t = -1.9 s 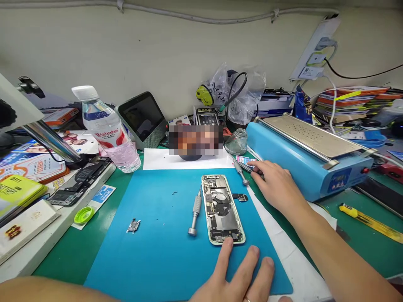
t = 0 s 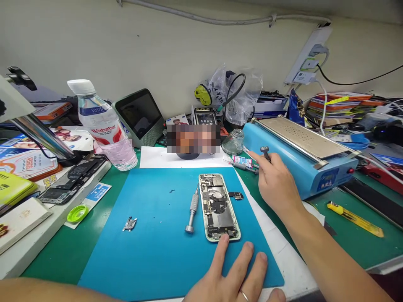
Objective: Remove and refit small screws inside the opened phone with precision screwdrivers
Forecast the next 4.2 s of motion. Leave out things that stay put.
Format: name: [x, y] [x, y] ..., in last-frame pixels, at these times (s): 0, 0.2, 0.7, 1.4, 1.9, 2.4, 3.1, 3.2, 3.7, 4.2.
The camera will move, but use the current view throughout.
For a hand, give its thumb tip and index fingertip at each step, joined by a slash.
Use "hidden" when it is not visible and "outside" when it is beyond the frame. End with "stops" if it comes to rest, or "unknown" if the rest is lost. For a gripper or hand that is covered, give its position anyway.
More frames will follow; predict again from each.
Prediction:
black-handled precision screwdriver: [266, 156] [263, 158] [254, 163] [242, 170] [245, 174] [243, 177] [248, 173] [248, 172] [260, 156] [267, 166]
left hand: [271, 299]/[284, 285] [272, 300]/[283, 286] [275, 298]/[284, 288] [271, 292]/[282, 285] [274, 299]/[286, 287] [271, 296]/[283, 287] outside/[283, 286] outside/[283, 285] [273, 301]/[283, 282] outside/[280, 287]
right hand: [256, 163]/[248, 152] [247, 169]/[249, 162] [245, 170]/[248, 167] [231, 169]/[232, 166] [234, 168]/[231, 167] [232, 173]/[227, 170] [235, 168]/[230, 169] [238, 168]/[234, 170] [254, 157]/[250, 146] [270, 147]/[257, 165]

